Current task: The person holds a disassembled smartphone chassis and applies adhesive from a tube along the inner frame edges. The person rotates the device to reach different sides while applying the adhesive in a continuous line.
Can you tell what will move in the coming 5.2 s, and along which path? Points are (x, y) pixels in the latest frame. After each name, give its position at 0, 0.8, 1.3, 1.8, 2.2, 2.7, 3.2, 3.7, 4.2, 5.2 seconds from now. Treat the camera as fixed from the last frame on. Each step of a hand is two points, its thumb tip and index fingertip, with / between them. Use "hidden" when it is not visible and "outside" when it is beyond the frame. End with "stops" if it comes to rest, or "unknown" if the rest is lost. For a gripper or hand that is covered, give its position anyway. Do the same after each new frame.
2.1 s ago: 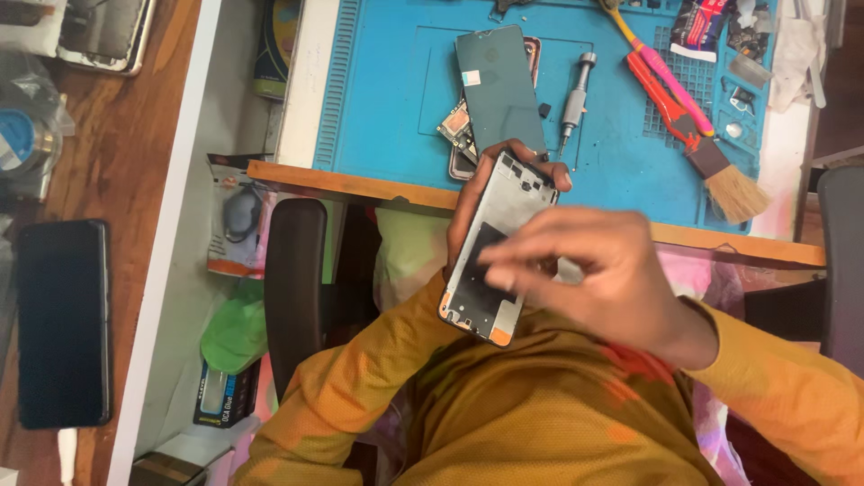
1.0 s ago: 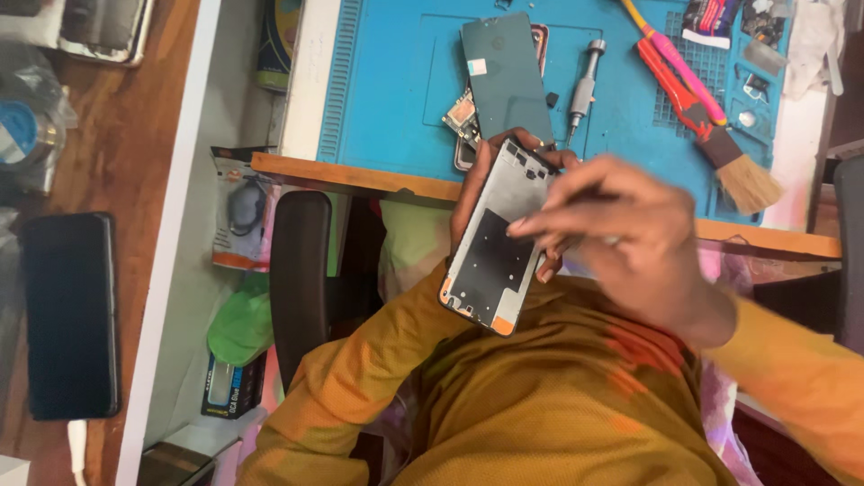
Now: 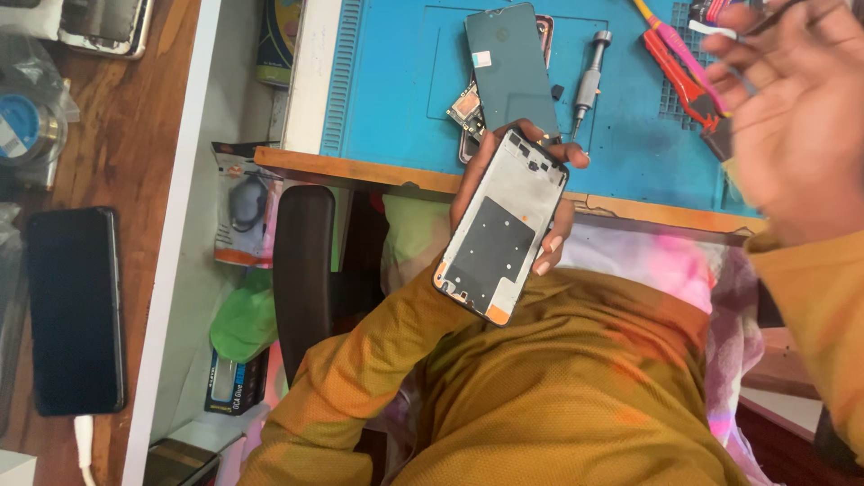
smartphone chassis: (501, 228) (468, 202) (478, 204) (472, 202) stops
small dark scraping tool: (756, 26) (532, 212) (512, 230) (499, 254) (504, 251) (500, 253) (506, 245) (499, 257) (497, 249) (501, 245)
left hand: (485, 132)/(537, 144) (435, 123)/(478, 117) (447, 124)/(483, 119) (439, 125)/(468, 115) (450, 130)/(472, 114) (439, 130)/(462, 119) (432, 130)/(457, 122) (432, 128)/(457, 118) (437, 132)/(464, 126) (440, 133)/(469, 122)
right hand: (801, 14)/(789, 25) (550, 224)/(549, 205) (530, 224)/(522, 206) (523, 260)/(512, 243) (522, 250)/(516, 229) (519, 255)/(516, 235) (529, 244)/(515, 229) (521, 256)/(506, 238) (513, 244)/(500, 224) (521, 226)/(503, 219)

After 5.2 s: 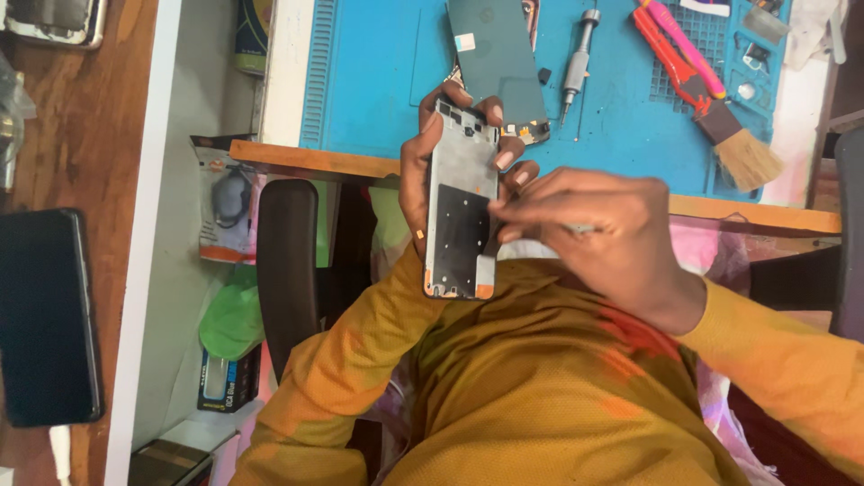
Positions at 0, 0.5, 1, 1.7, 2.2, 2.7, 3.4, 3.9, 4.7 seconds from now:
smartphone chassis: (462, 200) (465, 199) (464, 197) (460, 197) (453, 188) (459, 194) (469, 203) (466, 210) (436, 197)
small dark scraping tool: (494, 240) (496, 238) (498, 236) (492, 231) (558, 181) hidden hidden outside outside
left hand: (428, 120)/(459, 108) (431, 121)/(461, 98) (429, 121)/(458, 105) (423, 119)/(459, 107) (414, 98)/(466, 99) (418, 102)/(486, 77) (435, 107)/(517, 56) (435, 112)/(521, 59) (414, 99)/(485, 62)
right hand: (515, 219)/(496, 213) (514, 241)/(492, 236) (530, 215)/(503, 210) (528, 214)/(509, 199) (580, 158)/(557, 149) (795, 11)/(798, 23) outside outside outside

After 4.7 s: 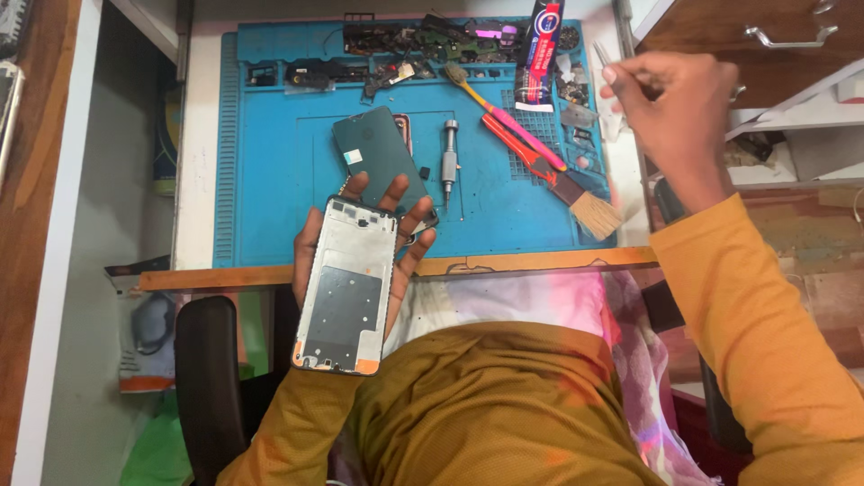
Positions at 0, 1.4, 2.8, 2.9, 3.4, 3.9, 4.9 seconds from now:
smartphone chassis: (346, 286) (342, 284) (346, 285) (346, 284) (346, 282) (335, 293) (358, 305)
red-handled paintbrush: (556, 180) (634, 114) (621, 112) stops
metal tweezers: (605, 61) (605, 61) (640, 69) (640, 70) (622, 70) hidden hidden
left hand: (313, 208)/(366, 172) (306, 206)/(361, 166) (308, 209)/(364, 175) (309, 209)/(365, 174) (309, 208)/(366, 173) (287, 244)/(277, 208) (312, 219)/(340, 173)
right hand: (607, 73)/(610, 73) (625, 107)/(650, 93) (646, 16)/(649, 14) (651, 12)/(649, 13) (616, 43)/(617, 38) (506, 133)/(493, 126) (554, 41)/(585, 2)

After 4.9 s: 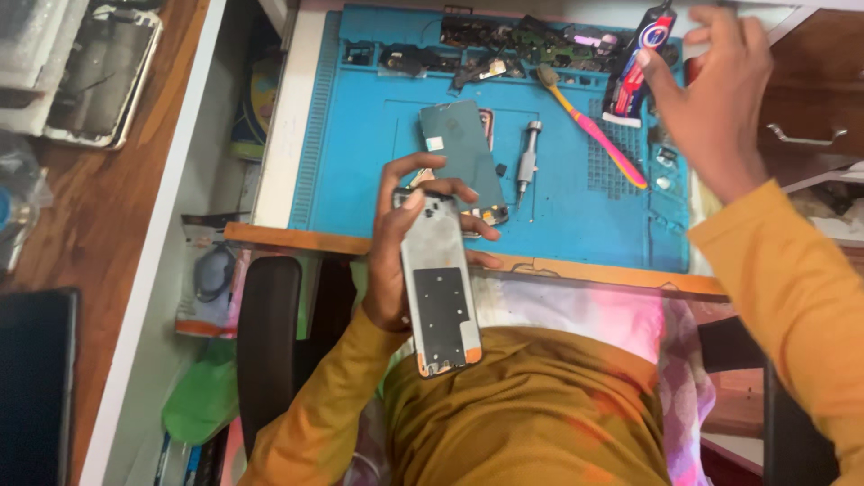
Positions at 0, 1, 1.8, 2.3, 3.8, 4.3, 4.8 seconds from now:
smartphone chassis: (437, 283) (463, 330) (468, 331) (457, 325) (466, 306) (475, 311) (478, 315)
red and blue adhesive tube: (637, 70) (530, 218) (540, 225) (500, 206) (495, 166) (499, 172) (509, 195)
black tube cap: hidden (558, 108) (591, 130) (629, 143) (611, 174) stops
left hand: (412, 197)/(438, 159) (501, 254)/(526, 220) (513, 248)/(537, 260) (485, 230)/(519, 248) (499, 236)/(518, 224) (501, 229)/(517, 236) (504, 242)/(522, 250)
right hand: (649, 64)/(688, 31) (536, 176)/(527, 143) (604, 125)/(572, 148) (597, 148)/(612, 151) (523, 225)/(516, 183) (527, 222)/(514, 213) (535, 221)/(517, 217)

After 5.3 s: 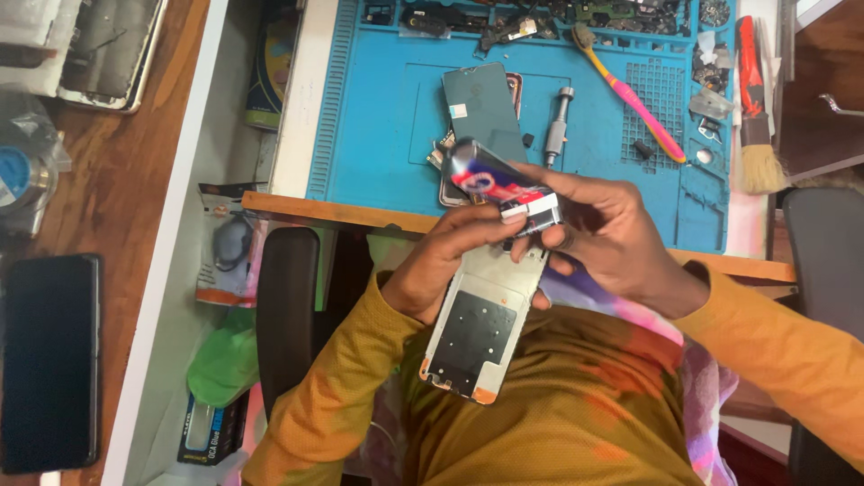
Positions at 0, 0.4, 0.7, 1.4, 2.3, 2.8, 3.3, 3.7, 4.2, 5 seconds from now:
smartphone chassis: (486, 313) (486, 309) (490, 283) (474, 337) (493, 213) (477, 249) (509, 279) (514, 282) (510, 284) (512, 289)
red and blue adhesive tube: (499, 185) (602, 142) (578, 204) (554, 289) (555, 161) (634, 142) (605, 226) (610, 227) (597, 240) (587, 247)
left hand: (509, 217)/(525, 240) (486, 177)/(539, 230) (453, 174)/(488, 130) (519, 284)/(513, 158) (546, 274)/(409, 126) (435, 179)/(464, 137) (509, 227)/(532, 177) (516, 238)/(541, 189) stops
right hand: (546, 231)/(517, 173) (626, 164)/(594, 142) (581, 208)/(562, 195) (554, 274)/(536, 287) (587, 165)/(573, 178) (681, 161)/(640, 129) (640, 234)/(598, 194) (610, 245)/(605, 190) (586, 247)/(592, 206) (570, 253)/(584, 206)

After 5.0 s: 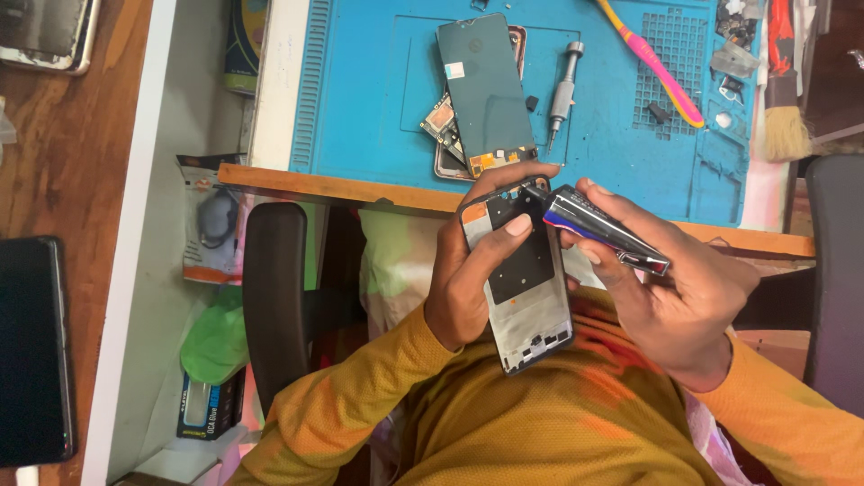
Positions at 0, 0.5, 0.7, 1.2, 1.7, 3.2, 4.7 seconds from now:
right hand: (584, 236)/(603, 184) (591, 236)/(606, 186) (586, 237)/(604, 186) (591, 232)/(610, 182) (592, 232)/(608, 185) (600, 224)/(617, 182) (601, 222)/(619, 182)

